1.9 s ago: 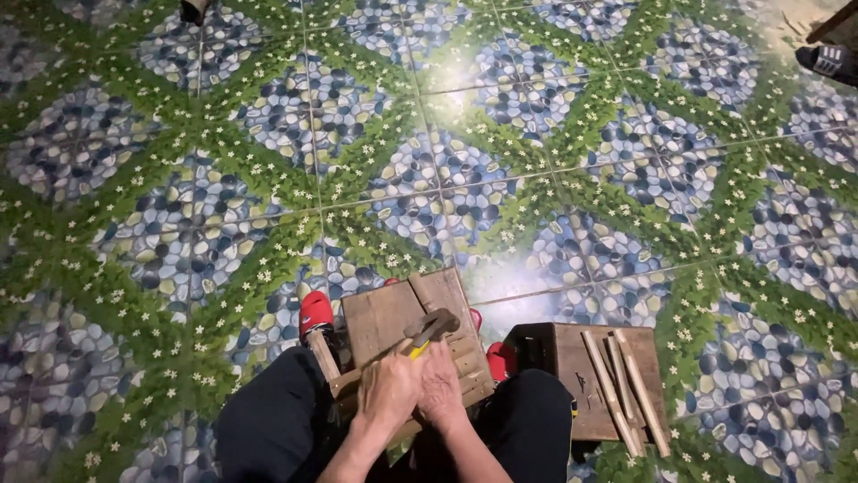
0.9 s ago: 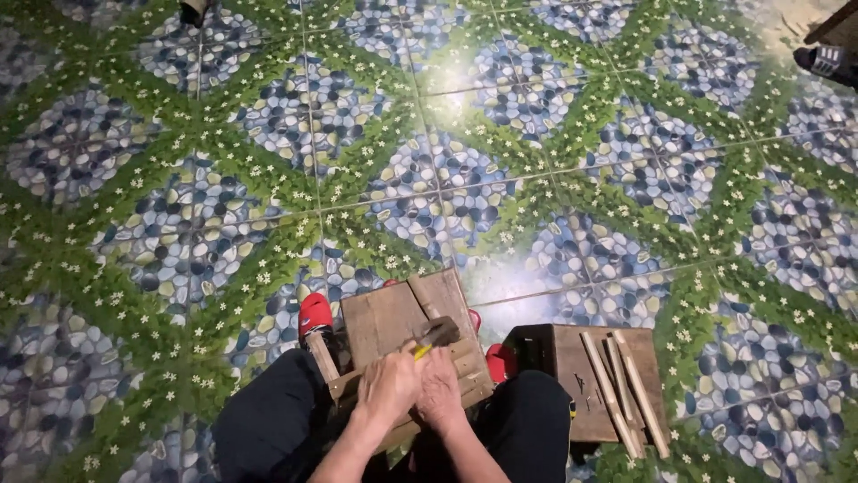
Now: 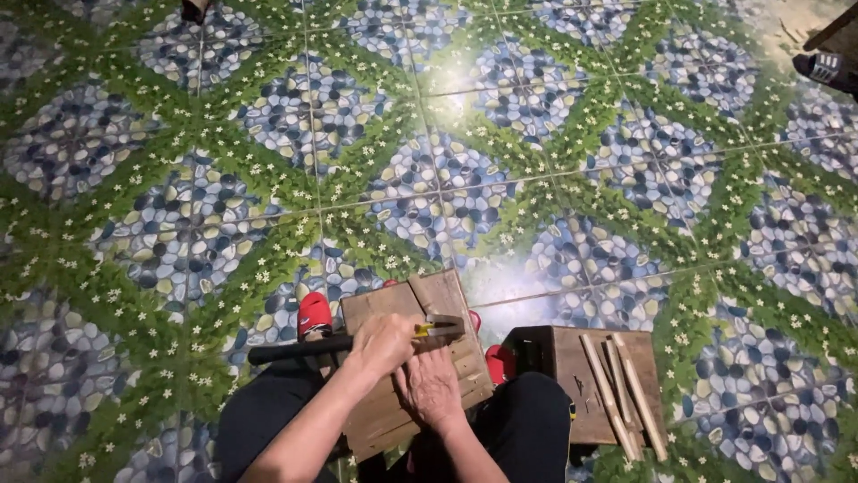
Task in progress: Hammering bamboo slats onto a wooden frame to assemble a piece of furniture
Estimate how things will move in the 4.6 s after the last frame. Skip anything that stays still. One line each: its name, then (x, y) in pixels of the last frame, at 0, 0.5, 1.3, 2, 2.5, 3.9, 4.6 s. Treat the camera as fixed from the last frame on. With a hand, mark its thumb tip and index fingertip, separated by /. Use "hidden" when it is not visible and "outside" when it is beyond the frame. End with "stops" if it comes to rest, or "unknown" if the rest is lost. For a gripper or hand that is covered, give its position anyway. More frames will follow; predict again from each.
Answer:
claw hammer with yellow and black handle: (395, 335) (395, 328) (396, 320) (397, 324) (392, 314) (387, 336) (412, 320)
left hand: (393, 333)/(408, 339) (413, 328)/(409, 335) (417, 314)/(406, 323) (395, 320)/(404, 328) (414, 317)/(417, 322) (406, 333)/(407, 331) (404, 331)/(419, 340)
right hand: (398, 368)/(401, 341) (393, 368)/(398, 344) (396, 373)/(401, 360) (382, 361)/(381, 349) (376, 361)/(381, 338) (386, 366)/(387, 345) (391, 363)/(389, 350)

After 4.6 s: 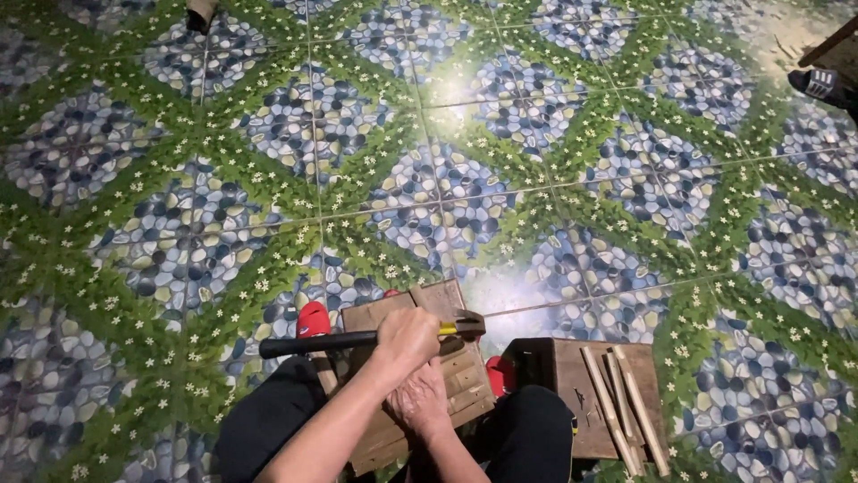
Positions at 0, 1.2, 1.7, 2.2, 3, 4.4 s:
claw hammer with yellow and black handle: (413, 333) (503, 373) (529, 371) (503, 376) (499, 395) (496, 386)
left hand: (406, 344)/(421, 352) (469, 378)/(430, 322) (456, 358)/(434, 317) (444, 353)/(434, 318) (397, 377)/(434, 318) (398, 366)/(434, 316)
right hand: (391, 375)/(389, 361) (489, 378)/(482, 383) (517, 376)/(519, 380) (493, 378)/(490, 383) (502, 388)/(509, 424) (491, 397)/(500, 398)

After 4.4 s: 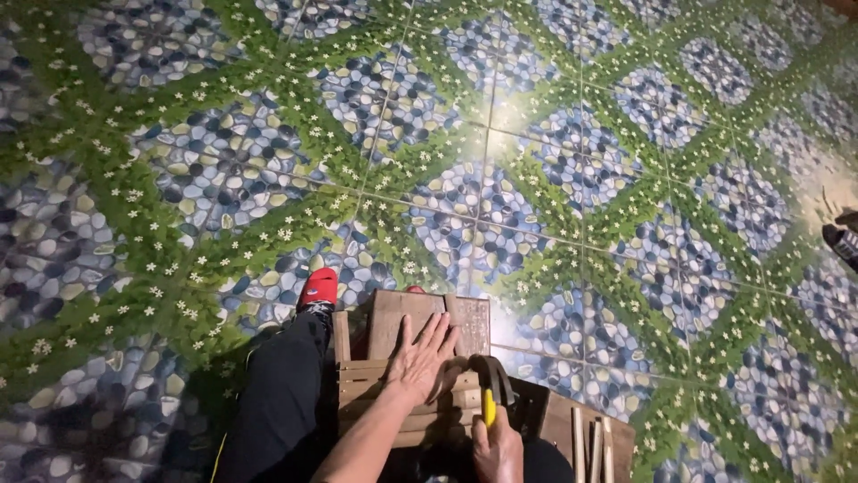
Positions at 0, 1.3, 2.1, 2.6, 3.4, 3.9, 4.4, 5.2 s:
claw hammer with yellow and black handle: (491, 415) (504, 423) (497, 417) (500, 419) (506, 417) (516, 397) (505, 390) (512, 389)
left hand: (410, 362)/(458, 328) (459, 366)/(459, 329) (333, 331)/(328, 322) (350, 324)/(334, 314) (464, 406)/(461, 345) (445, 371)/(448, 342) stops
right hand: (483, 423)/(490, 428) (490, 419)/(491, 425) (484, 413)/(485, 406) (488, 417)/(487, 413) (495, 406)/(492, 421) (504, 386)/(509, 368) (485, 379)/(496, 365) (492, 378)/(502, 349)

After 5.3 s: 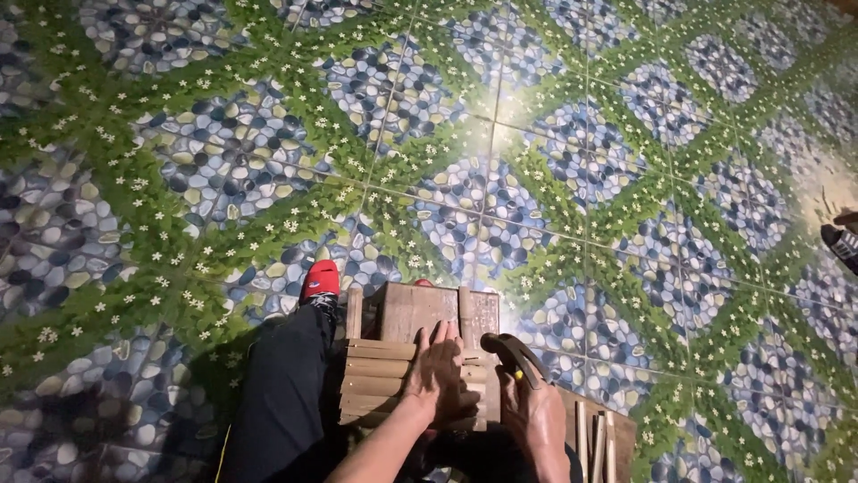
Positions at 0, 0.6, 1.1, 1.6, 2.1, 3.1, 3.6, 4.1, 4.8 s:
left hand: (446, 369)/(461, 335) (446, 359)/(464, 334) (442, 381)/(460, 337) (473, 375)/(465, 336) (457, 365)/(462, 334) (457, 370)/(465, 334) (480, 377)/(467, 335) (445, 372)/(466, 335) (462, 373)/(461, 337)
right hand: (507, 374)/(516, 350) (518, 373)/(522, 343) (494, 378)/(503, 354) (486, 374)/(492, 350) (527, 387)/(523, 389) (493, 378)/(501, 360) (486, 370)/(481, 353) (500, 370)/(487, 360) (486, 366)/(480, 359)

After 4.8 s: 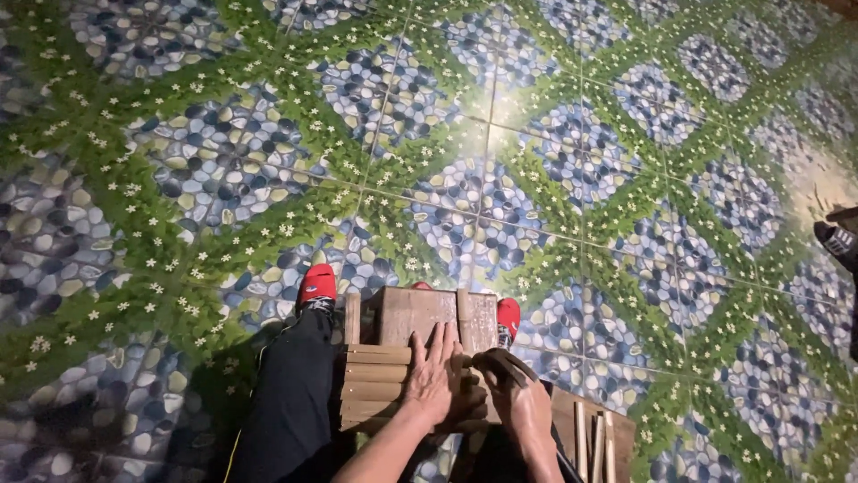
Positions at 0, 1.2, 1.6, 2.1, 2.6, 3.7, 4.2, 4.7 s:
claw hammer with yellow and black handle: (519, 392) (528, 394) (533, 386) (524, 388) (527, 390) (544, 380) (530, 381) (524, 381)
left hand: (459, 375)/(459, 339) (469, 386)/(464, 336) (454, 377)/(463, 337) (444, 389)/(467, 342) (475, 386)/(469, 347) (480, 394)/(459, 338) (468, 389)/(463, 341) (453, 378)/(468, 338)
right hand: (484, 368)/(477, 361) (487, 361)/(485, 347) (491, 364)/(490, 342) (483, 359)/(482, 350) (486, 358)/(482, 350) (496, 347)/(494, 329) (484, 349)/(481, 348) (503, 360)/(499, 363)

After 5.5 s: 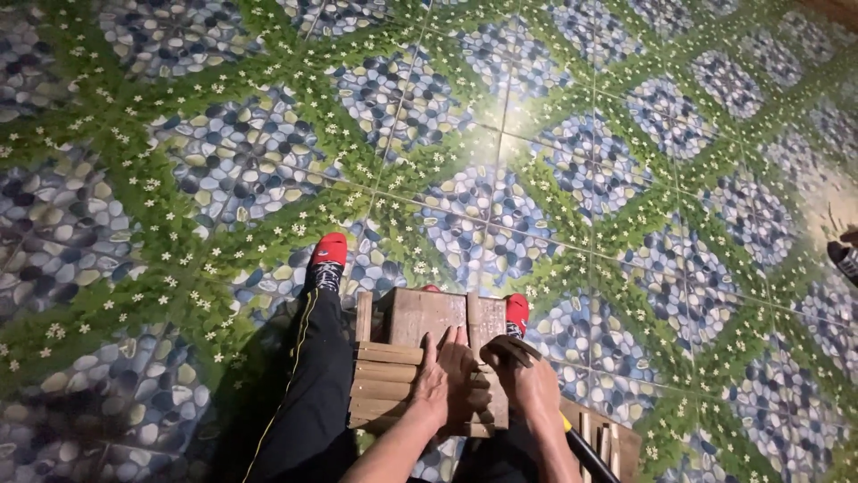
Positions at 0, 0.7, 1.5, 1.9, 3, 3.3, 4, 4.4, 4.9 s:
claw hammer with yellow and black handle: (539, 388) (542, 387) (546, 383) (533, 392) (534, 392) (532, 395) (539, 422) (533, 416) (544, 404)
left hand: (480, 396)/(472, 342) (480, 392)/(472, 342) (445, 362)/(453, 352) (442, 356)/(463, 312) (466, 338)/(459, 301) (430, 357)/(464, 320) (459, 361)/(449, 357) (463, 355)/(456, 322) (457, 361)/(458, 322)
right hand: (500, 355)/(493, 344) (503, 354)/(508, 351) (502, 353)/(500, 334) (484, 358)/(482, 364) (502, 363)/(502, 367) (483, 359)/(484, 362) (488, 383)/(487, 384) (486, 381)/(488, 366) (489, 364)/(491, 350)

